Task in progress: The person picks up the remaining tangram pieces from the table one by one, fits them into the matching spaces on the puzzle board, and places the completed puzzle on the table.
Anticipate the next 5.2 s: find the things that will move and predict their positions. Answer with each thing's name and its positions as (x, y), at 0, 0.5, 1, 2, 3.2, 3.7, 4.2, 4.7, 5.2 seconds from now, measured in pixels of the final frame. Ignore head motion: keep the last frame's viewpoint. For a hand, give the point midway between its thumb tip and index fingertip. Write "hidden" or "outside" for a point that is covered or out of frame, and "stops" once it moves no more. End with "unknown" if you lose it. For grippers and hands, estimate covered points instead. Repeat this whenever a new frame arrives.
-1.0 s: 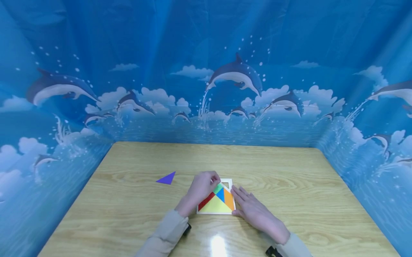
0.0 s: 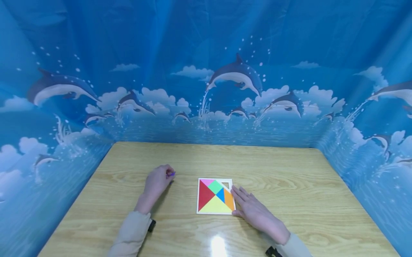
purple tangram triangle: (171, 175) (169, 178) (171, 180) (188, 177) (220, 175) (226, 182) stops
left hand: (173, 175) (169, 180) (169, 179) (186, 171) (214, 171) (219, 178) (220, 181) (218, 178) (224, 189)

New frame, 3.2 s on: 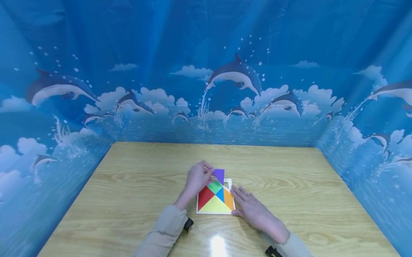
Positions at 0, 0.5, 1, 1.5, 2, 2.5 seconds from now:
purple tangram triangle: (220, 175) (226, 182) stops
left hand: (213, 171) (219, 178) (219, 180) (218, 178) (223, 189) unknown

